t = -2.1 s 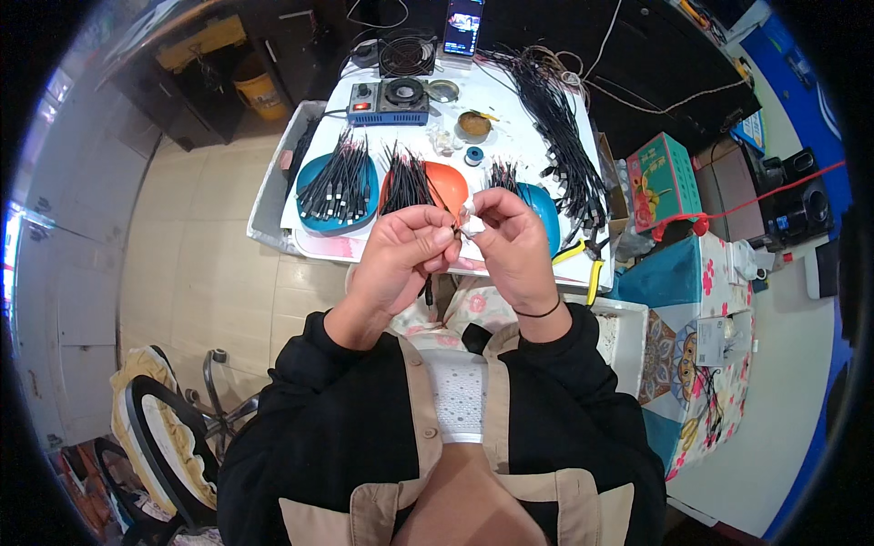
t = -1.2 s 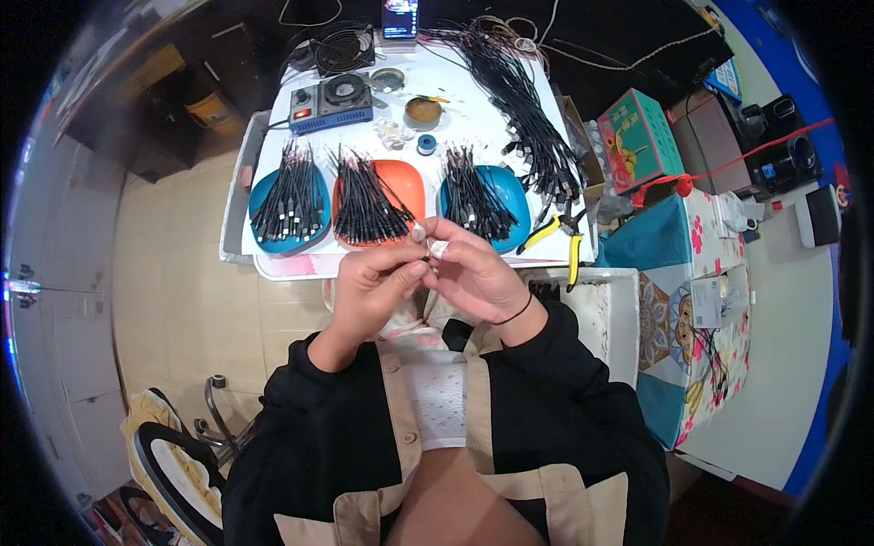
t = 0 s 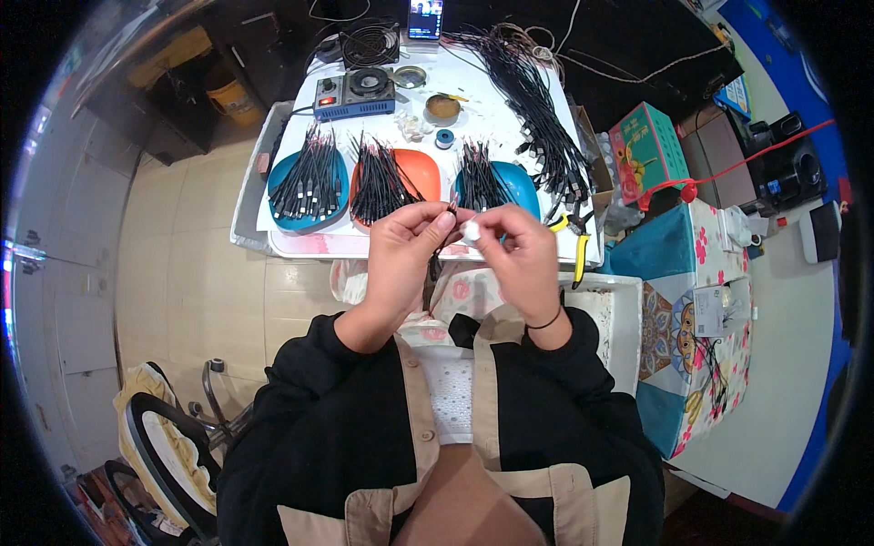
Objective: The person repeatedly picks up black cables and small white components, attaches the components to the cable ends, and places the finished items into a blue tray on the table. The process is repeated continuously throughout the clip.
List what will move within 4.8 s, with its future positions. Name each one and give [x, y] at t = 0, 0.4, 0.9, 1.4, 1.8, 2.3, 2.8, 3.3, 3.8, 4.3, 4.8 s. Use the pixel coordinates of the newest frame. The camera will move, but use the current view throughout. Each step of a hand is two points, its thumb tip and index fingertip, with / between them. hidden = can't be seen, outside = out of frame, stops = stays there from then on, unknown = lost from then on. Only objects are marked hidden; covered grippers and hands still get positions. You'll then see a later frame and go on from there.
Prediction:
bunch of short black cables: [437, 257] [440, 255] [444, 255] [449, 258] [451, 262] [453, 250] [422, 246] [410, 229] [426, 318] [416, 334] [401, 323]
long black USB cable: hidden hidden hidden hidden hidden hidden hidden [502, 232] [474, 348] [447, 368] [432, 369]
left hand: [448, 214]/[457, 206] [454, 226]/[464, 218] [457, 228]/[468, 221] [457, 231]/[470, 226] [460, 240]/[473, 239] [464, 243]/[472, 246] [433, 227]/[443, 230] [399, 182]/[427, 179] [430, 301]/[447, 302] [430, 299]/[450, 300] [403, 314]/[414, 289]
right hand: [476, 230]/[479, 224] [473, 219]/[471, 214] [483, 220]/[480, 211] [486, 222]/[474, 216] [488, 226]/[474, 214] [490, 215]/[481, 211] [531, 99]/[537, 104] [500, 242]/[508, 234] [491, 278]/[483, 265] [462, 295]/[458, 287] [430, 295]/[425, 284]

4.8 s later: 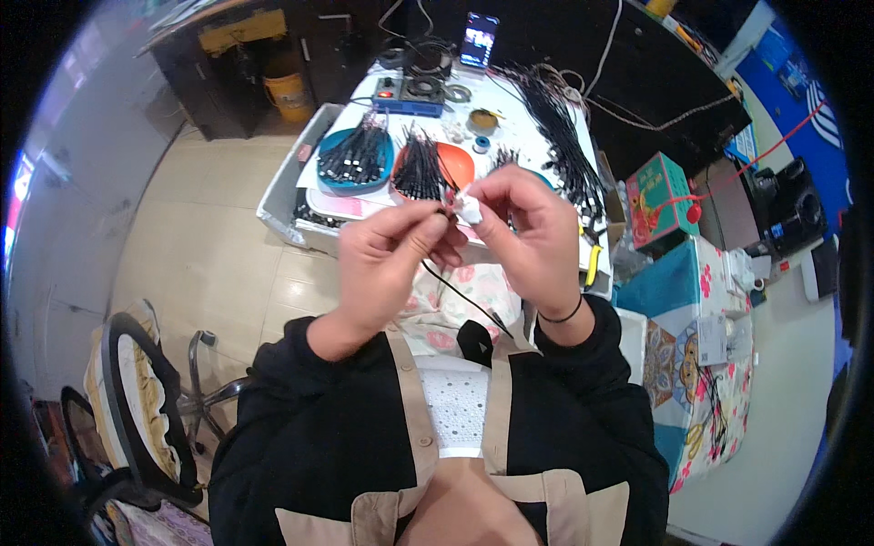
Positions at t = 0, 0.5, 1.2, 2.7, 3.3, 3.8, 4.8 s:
bunch of short black cables: [437, 235] [357, 274] [420, 263] [448, 281] [450, 279] [449, 276] [451, 283]
long black USB cable: [457, 289] [251, 260] [420, 263] [362, 283] [360, 280] [362, 275] [368, 268]
left hand: [442, 223]/[455, 207] [366, 254]/[377, 233] [425, 245]/[439, 249] [452, 272]/[465, 280] [455, 277]/[467, 280] [453, 272]/[463, 276] [454, 282]/[465, 289]
right hand: [469, 209]/[466, 199] [388, 231]/[382, 218] [458, 240]/[449, 228] [466, 262]/[455, 234] [472, 262]/[455, 231] [464, 258]/[463, 236] [484, 282]/[479, 260]

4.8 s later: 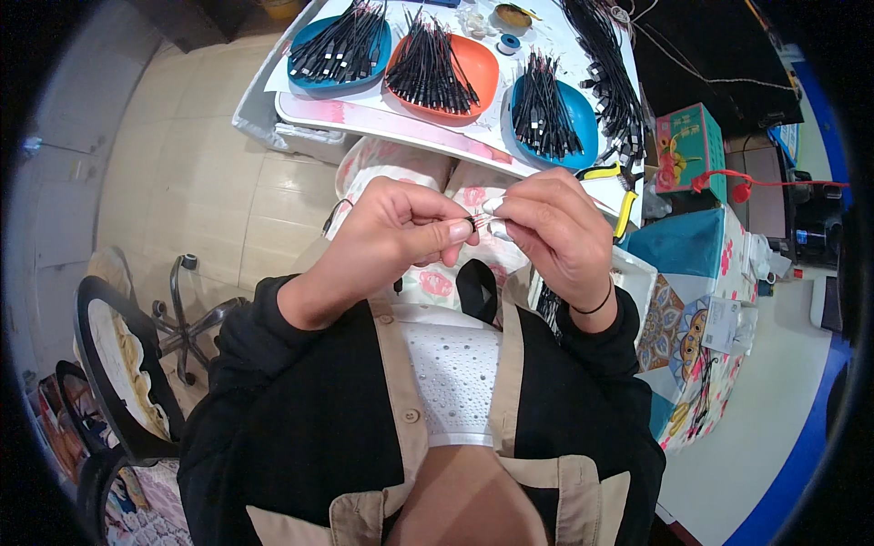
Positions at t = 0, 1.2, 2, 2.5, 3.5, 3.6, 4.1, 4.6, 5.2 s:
bunch of short black cables: [459, 229] [466, 228] [450, 248] [422, 246] [442, 244] [443, 246] [429, 272] [457, 269] [481, 219]
long black USB cable: [344, 203] [368, 181] [371, 173] [370, 179] [365, 175] [366, 175] [361, 187] [372, 189] [381, 155]
left hand: [464, 229]/[477, 237] [463, 242]/[474, 224] [452, 245]/[465, 247] [432, 229]/[446, 217] [448, 243]/[458, 235] [452, 244]/[465, 235] [447, 244]/[464, 238] [466, 262]/[483, 254] [483, 224]/[499, 212]
right hand: [504, 230]/[503, 205] [494, 237]/[486, 223] [492, 243]/[484, 223] [513, 226]/[515, 201] [490, 245]/[496, 229] [489, 244]/[493, 228] [500, 245]/[501, 225] [489, 272]/[502, 252] [509, 217]/[513, 205]

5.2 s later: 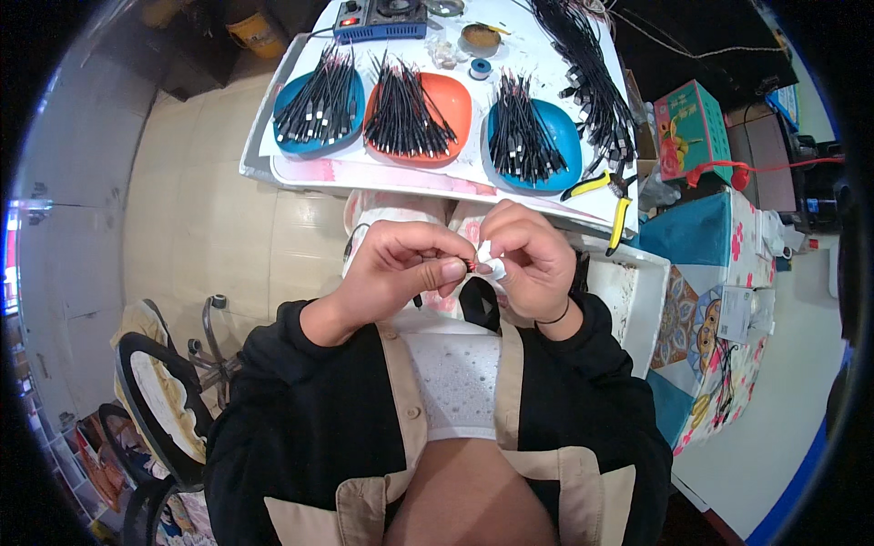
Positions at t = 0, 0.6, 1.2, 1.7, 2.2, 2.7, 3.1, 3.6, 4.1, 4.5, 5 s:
bunch of short black cables: [456, 270] [464, 37] [459, 47] [460, 48] [386, 25] [340, 1] [362, 12] [368, 14] [371, 10] [367, 2] [585, 235]
long black USB cable: [361, 227] [410, 101] [397, 97] [399, 98] [374, 97] [317, 75] [317, 93] [315, 100] [317, 96] [331, 84] [579, 258]
left hand: [458, 274]/[473, 261] [485, 30]/[486, 30] [477, 39]/[478, 36] [480, 42]/[483, 38] [403, 14]/[399, 10] outside [373, 8]/[376, 4] [373, 9]/[373, 8] [373, 8]/[371, 7] outside [662, 206]/[670, 171]
right hand: [480, 266]/[484, 253] [494, 210]/[490, 198] [489, 230]/[481, 215] [488, 229]/[478, 215] [493, 237]/[479, 225] [460, 239]/[450, 232] [463, 229]/[456, 222] [466, 230]/[457, 223] [471, 232]/[464, 225] [471, 247]/[464, 235] [531, 290]/[531, 250]

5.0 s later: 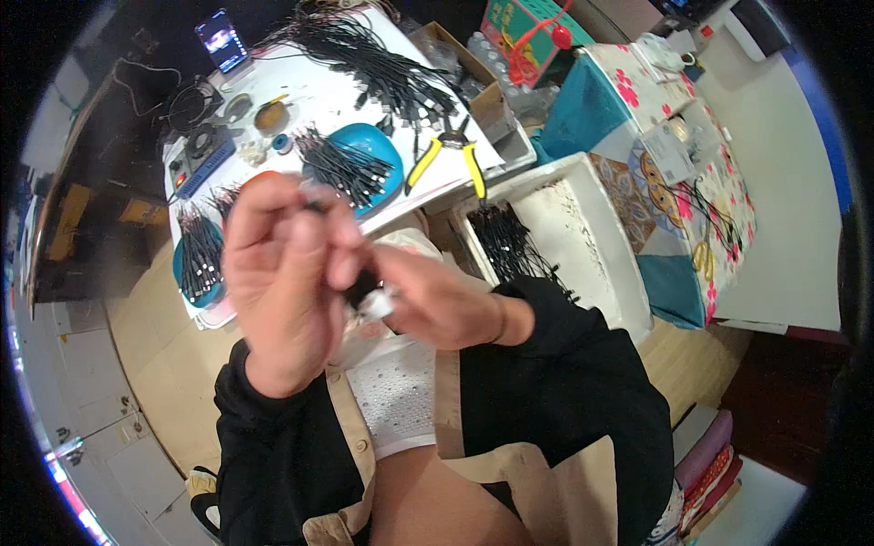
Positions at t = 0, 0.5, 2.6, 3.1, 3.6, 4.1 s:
bunch of short black cables: [341, 259] [586, 245] hidden hidden hidden hidden
long black USB cable: [350, 280] [586, 245] hidden hidden hidden hidden
bunch of short black cables: hidden hidden [233, 270] [255, 271] [256, 272] [266, 298]
left hand: [294, 230]/[303, 182] [369, 250]/[376, 237] [214, 240]/[220, 232] [228, 245]/[232, 234] [245, 251]/[249, 241] [245, 267]/[251, 264]
right hand: [378, 310]/[355, 281] [602, 266]/[600, 266] [260, 194]/[267, 191] [255, 252]/[254, 247] [254, 236]/[253, 225] [252, 250]/[251, 237]

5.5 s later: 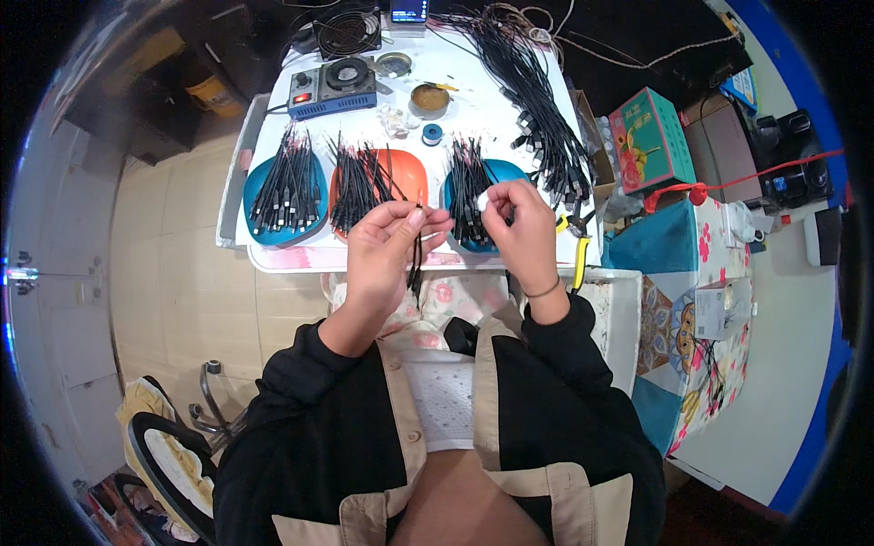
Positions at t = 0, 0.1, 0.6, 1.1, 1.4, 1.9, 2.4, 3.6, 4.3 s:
bunch of short black cables: [417, 254] [423, 256] [433, 268] [426, 293] [430, 298] [426, 257] [408, 266] [393, 372] [404, 353]
long black USB cable: hidden hidden hidden hidden hidden hidden [517, 90] [408, 396] [410, 406]
left hand: [419, 211]/[427, 209] [423, 206]/[431, 202] [436, 247]/[445, 241] [436, 260]/[448, 251] [443, 272]/[457, 267] [438, 253]/[448, 255] [421, 247]/[433, 251] [390, 408]/[410, 402] [406, 337]/[415, 313]
right hand: [486, 207]/[492, 203] [475, 227]/[479, 219] [466, 250]/[466, 235] [460, 253]/[454, 236] [465, 260]/[459, 247] [510, 130]/[508, 126] [523, 90]/[527, 90] [445, 310]/[429, 289] [432, 330]/[433, 319]

